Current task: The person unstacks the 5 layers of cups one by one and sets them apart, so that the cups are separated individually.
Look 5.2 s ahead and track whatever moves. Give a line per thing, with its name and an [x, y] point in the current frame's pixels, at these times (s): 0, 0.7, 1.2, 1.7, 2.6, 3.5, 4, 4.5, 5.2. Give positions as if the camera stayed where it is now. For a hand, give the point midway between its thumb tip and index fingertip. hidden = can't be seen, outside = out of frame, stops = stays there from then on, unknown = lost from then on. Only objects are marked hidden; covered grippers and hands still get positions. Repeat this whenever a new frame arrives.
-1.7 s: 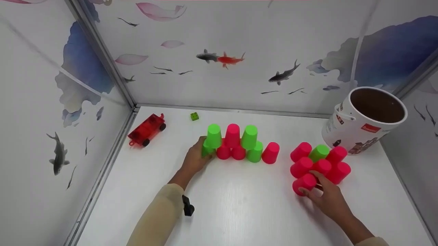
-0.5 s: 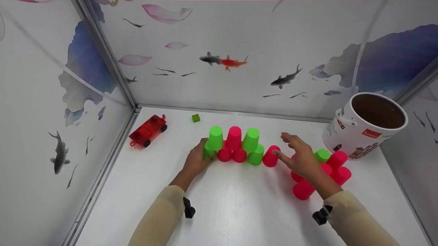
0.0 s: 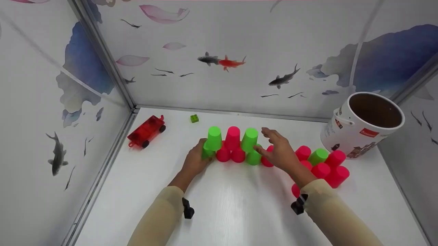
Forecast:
green plastic cup: [249, 139] [250, 139] [253, 139] [272, 141] [312, 159] [329, 184] [323, 190] stops
right hand: [261, 140] [252, 136] [255, 137] [273, 138] [313, 155] [330, 178] [324, 188] [323, 187] [319, 173]

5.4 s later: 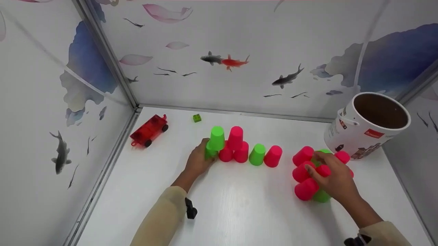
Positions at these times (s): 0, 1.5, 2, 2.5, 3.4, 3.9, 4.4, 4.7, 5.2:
pink plastic cup: [235, 137] [235, 137] [245, 134] [263, 135] [306, 151] [324, 158] [342, 168] [352, 177] [355, 186]
right hand: [311, 162] [239, 135] [247, 132] [265, 133] [308, 147] [324, 154] [342, 162] [350, 171] [355, 182]

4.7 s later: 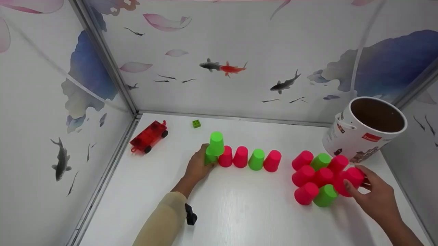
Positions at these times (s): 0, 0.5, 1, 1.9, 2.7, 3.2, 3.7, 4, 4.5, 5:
pink plastic cup: [350, 181] [351, 190] [340, 196] [341, 196] [337, 196] stops
right hand: [349, 175] [354, 186] [346, 195] [346, 195] [350, 191] [334, 170] [282, 153] [255, 147] [229, 143] [220, 140]

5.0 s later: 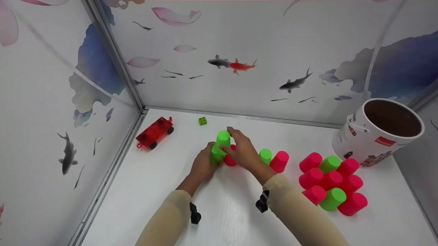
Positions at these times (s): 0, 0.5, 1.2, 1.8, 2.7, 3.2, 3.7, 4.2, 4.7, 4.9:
green plastic cup: [223, 141] [224, 141] [248, 139] [281, 151] [319, 176] [323, 194] [319, 206] [312, 216] stops
right hand: [227, 138] [226, 139] [249, 138] [283, 148] [323, 172] [325, 188] [322, 202] [313, 213] stops

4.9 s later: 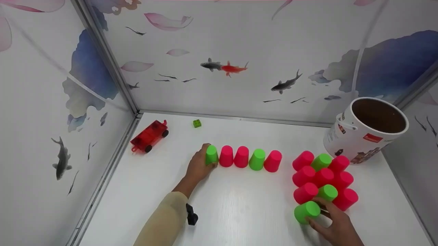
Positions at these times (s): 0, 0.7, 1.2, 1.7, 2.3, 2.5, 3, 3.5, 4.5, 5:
pink plastic cup: [272, 161] [272, 161] [272, 161] [272, 161] [272, 162] [279, 159] [283, 159] [283, 159] [286, 156] [286, 156]
green plastic cup: [257, 159] [257, 159] [257, 159] [257, 159] [257, 159] [257, 159] [257, 159] [257, 159] [256, 160] [263, 167]
right hand: [309, 210] [310, 186] [291, 155] [279, 154] [277, 159] [284, 156] [288, 157] [288, 157] [259, 156] [265, 162]

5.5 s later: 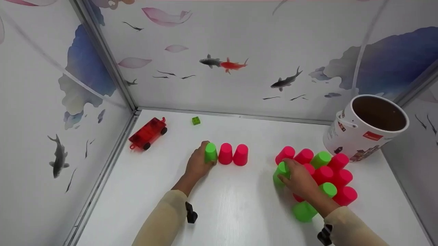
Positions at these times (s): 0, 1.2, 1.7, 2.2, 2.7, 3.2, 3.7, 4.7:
pink plastic cup: [241, 154] [241, 154] [241, 154] [240, 155] [241, 157] [254, 174] [280, 190] [283, 192]
right hand: [282, 171] [285, 168] [265, 156] [246, 152] [244, 153] [258, 172] [280, 189] [287, 194]

